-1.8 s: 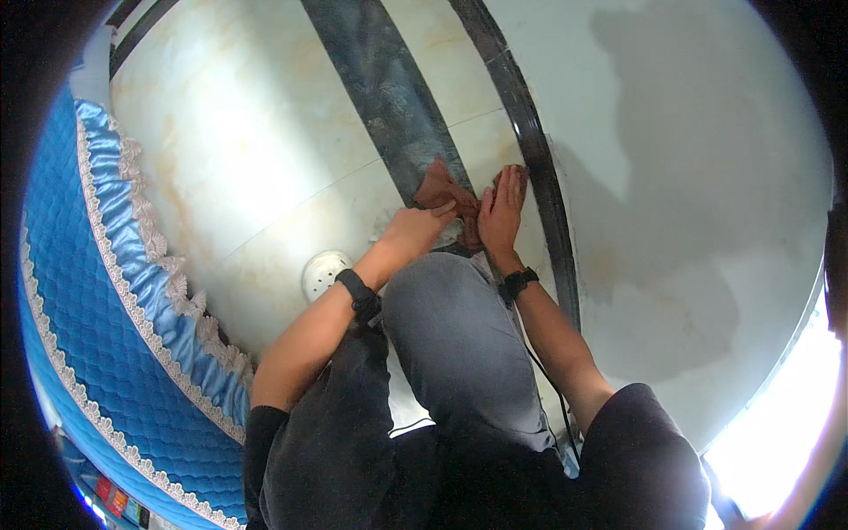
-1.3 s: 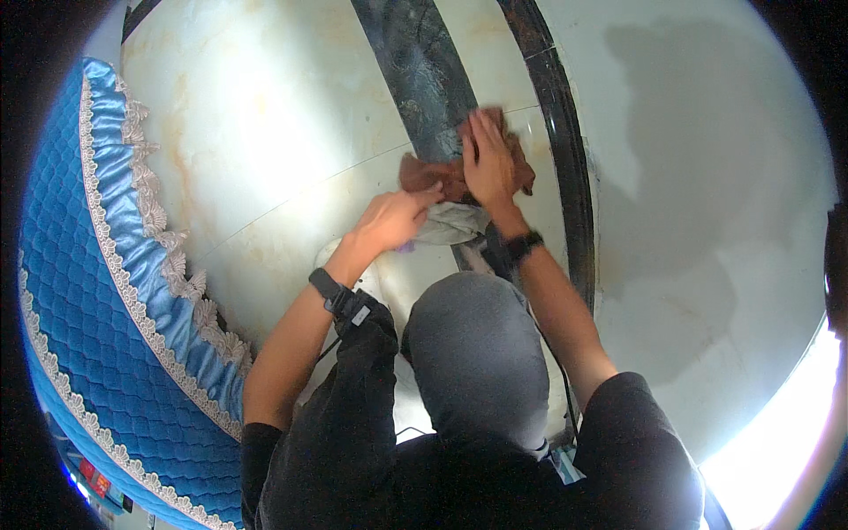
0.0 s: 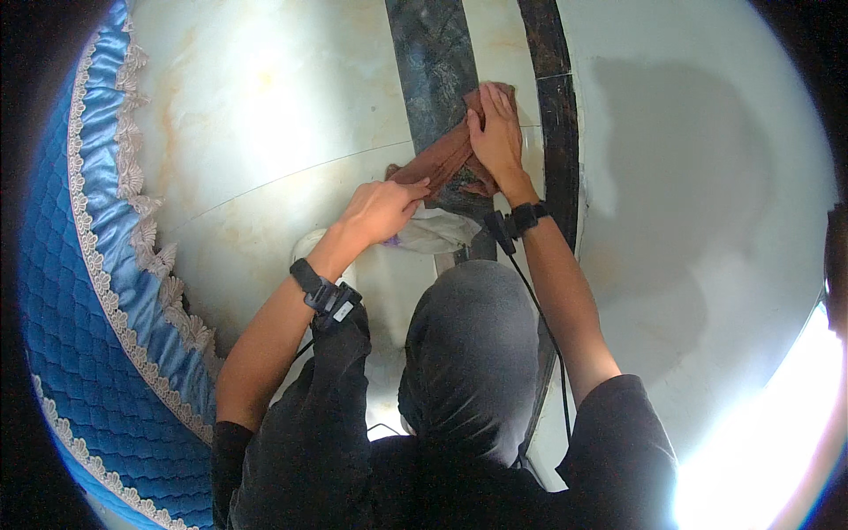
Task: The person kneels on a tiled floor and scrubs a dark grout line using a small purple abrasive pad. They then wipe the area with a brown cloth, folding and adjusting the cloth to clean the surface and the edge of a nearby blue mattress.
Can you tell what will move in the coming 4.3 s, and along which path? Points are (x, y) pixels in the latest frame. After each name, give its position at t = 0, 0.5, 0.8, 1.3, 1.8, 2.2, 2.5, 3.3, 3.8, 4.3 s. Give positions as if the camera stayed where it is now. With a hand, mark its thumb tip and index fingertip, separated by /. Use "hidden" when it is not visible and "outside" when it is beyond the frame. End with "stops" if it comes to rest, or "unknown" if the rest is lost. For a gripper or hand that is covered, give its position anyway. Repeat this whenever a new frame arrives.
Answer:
brown cloth: (457, 148) (465, 158) (458, 170) (449, 109) (420, 185) (419, 149) (361, 118) (433, 186) (440, 175) (483, 133)
purple abrasive pad: (392, 241) (404, 239) (397, 250) (388, 269) (379, 287) (370, 266) (361, 246) (385, 248) hidden hidden
left hand: (415, 202)/(426, 193) (419, 202)/(433, 191) (415, 212)/(433, 196) (416, 188)/(435, 168) (397, 253)/(402, 252) (380, 220)/(397, 202) (367, 207)/(377, 196) (404, 208)/(401, 196) (398, 222)/(425, 199) (451, 167)/(473, 144)
right hand: (473, 111)/(485, 84) (471, 132)/(483, 101) (482, 146)/(513, 123) (459, 65)/(473, 38) (397, 200)/(368, 176) (432, 100)/(462, 71) (357, 93)/(333, 63) (450, 146)/(440, 130) (440, 184)/(466, 151) (492, 104)/(531, 82)

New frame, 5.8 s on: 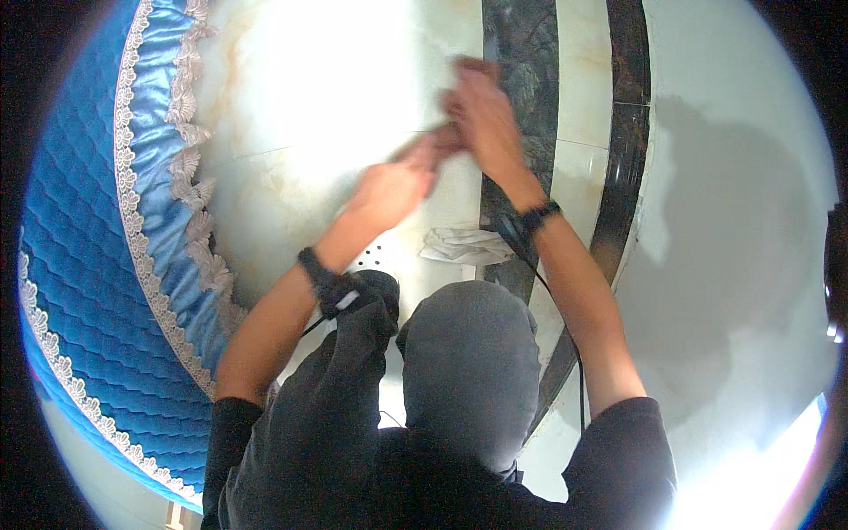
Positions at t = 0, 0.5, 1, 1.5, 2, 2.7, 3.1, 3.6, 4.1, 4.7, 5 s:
brown cloth: (453, 122) (532, 232) (578, 209) stops
purple abrasive pad: hidden hidden (438, 146) (443, 152) (460, 149) (453, 105) (454, 100) (454, 122) (455, 118) (450, 105) (449, 130)
left hand: (428, 181)/(429, 160) (492, 227)/(504, 207) (438, 142)/(446, 112) (437, 161)/(446, 137) (442, 158)/(432, 154) (449, 159)/(456, 130) (453, 157)/(456, 130) (447, 163)/(455, 138) (447, 161)/(457, 145) (445, 150)/(448, 145) (446, 166)/(446, 164)
right hand: (461, 116)/(462, 89) (542, 230)/(567, 209) (474, 155)/(481, 131) (449, 168)/(460, 127) (466, 139)/(481, 131) (459, 99)/(454, 87) (468, 100)/(455, 89) (461, 105)/(452, 95) (466, 109)/(456, 99) (462, 108)/(453, 96) (458, 123)/(451, 111)

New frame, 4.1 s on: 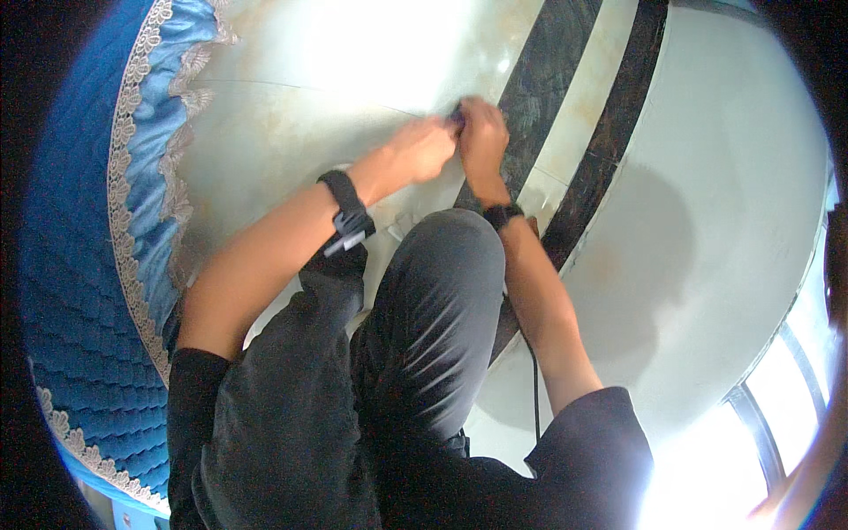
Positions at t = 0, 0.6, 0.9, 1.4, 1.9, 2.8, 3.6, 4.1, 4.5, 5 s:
left hand: (436, 154)/(447, 143) (440, 144)/(442, 140) (435, 158)/(434, 156) (424, 151)/(449, 138) (424, 156)/(452, 139) (436, 160)/(453, 142) (434, 158)/(453, 140) (435, 162)/(453, 143) (436, 160)/(459, 132) (432, 172)/(450, 151)
right hand: (469, 115)/(465, 103) (467, 113)/(464, 100) (459, 124)/(458, 112) (472, 109)/(481, 99) (470, 99)/(479, 103) (475, 98)/(481, 100) (472, 92)/(482, 94) (475, 92)/(484, 96) (477, 88)/(487, 91) (470, 109)/(474, 102)

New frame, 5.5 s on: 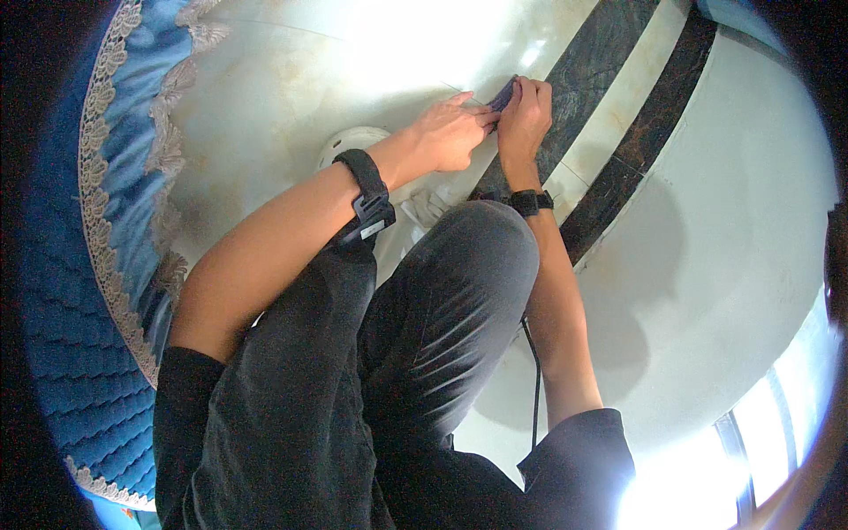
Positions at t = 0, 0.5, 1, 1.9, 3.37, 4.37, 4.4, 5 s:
left hand: (463, 143)/(489, 126) (460, 140)/(488, 128) (463, 141)/(489, 125) (476, 146)/(475, 133) (486, 141)/(483, 128) (482, 150)/(486, 129) stops

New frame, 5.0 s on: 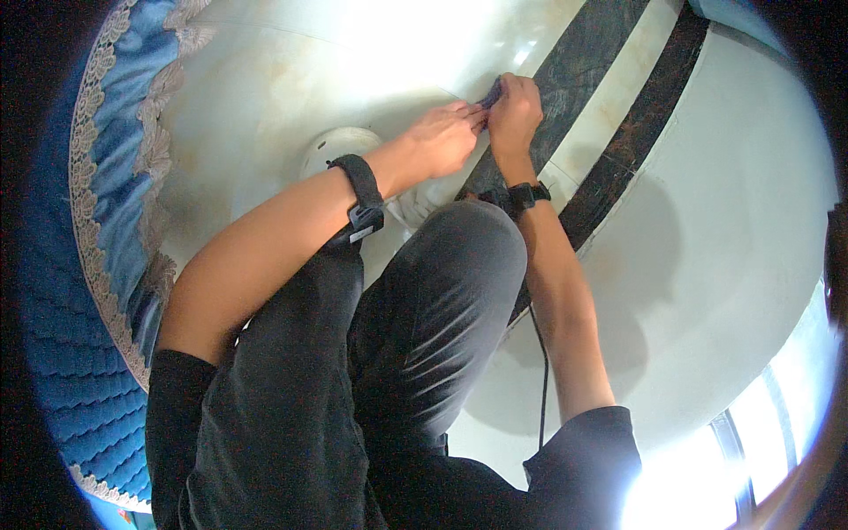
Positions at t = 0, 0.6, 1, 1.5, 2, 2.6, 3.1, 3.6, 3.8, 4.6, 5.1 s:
brown cloth: hidden hidden hidden (510, 226) (497, 225) (513, 202) (528, 165) (513, 201) (524, 173) (462, 203) (451, 149)
purple abrasive pad: (490, 97) (488, 96) (493, 97) (476, 140) hidden hidden hidden hidden hidden hidden hidden
white wipe: (415, 207) (415, 207) (415, 207) (415, 207) (415, 207) (474, 228) (493, 207) (476, 205) (476, 195) (405, 200) (398, 169)
left hand: (469, 145)/(476, 126) (467, 144)/(473, 129) (458, 145)/(466, 129) (488, 155)/(485, 124) (435, 224)/(442, 222) (429, 214)/(434, 210) (439, 191)/(467, 186) (433, 192)/(461, 186) (425, 183)/(445, 174) (386, 206)/(394, 196) (368, 180)/(384, 165)
right hand: (503, 93)/(501, 79) (497, 91)/(496, 79) (513, 88)/(512, 83) (489, 136)/(489, 131) (500, 239)/(527, 235) (537, 190)/(564, 192) (532, 151)/(545, 120) (506, 192)/(535, 181) (538, 152)/(571, 160) (431, 217)/(451, 193) (432, 141)/(457, 113)

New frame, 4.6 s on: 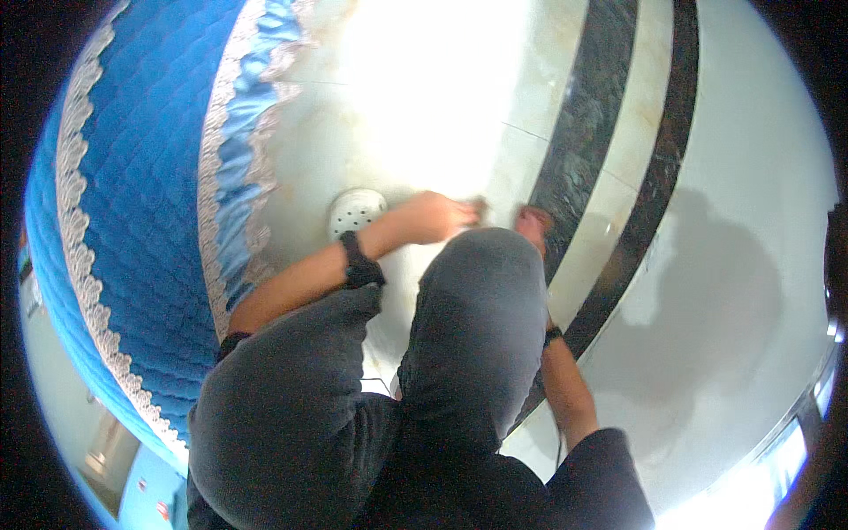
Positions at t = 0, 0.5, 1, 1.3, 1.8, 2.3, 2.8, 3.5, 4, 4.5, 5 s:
brown cloth: (534, 223) (511, 169) (520, 179) (523, 209) (536, 204) (514, 185) (360, 127) (296, 196) (341, 118) (509, 239) (446, 87)
white wipe: (476, 212) (472, 196) (475, 185) (437, 194) (423, 254) (441, 231) (379, 212) (351, 211) (331, 210) (443, 241) (369, 156)
left hand: (465, 227)/(472, 219) (447, 204)/(460, 192) (441, 200)/(453, 185) (432, 191)/(437, 181) (461, 222)/(496, 213) (474, 227)/(491, 203) (351, 183)/(364, 166) (308, 251)/(297, 209) (328, 172)/(338, 135) (471, 253)/(472, 239) (398, 123)/(424, 104)
right hand: (511, 242)/(526, 217) (500, 170)/(515, 141) (520, 161)/(540, 135) (530, 203)/(553, 179) (550, 182)/(581, 167) (535, 168)/(576, 163) (360, 119)/(371, 77) (308, 192)/(291, 180) (359, 132)/(346, 109) (506, 236)/(531, 214) (435, 103)/(442, 71)

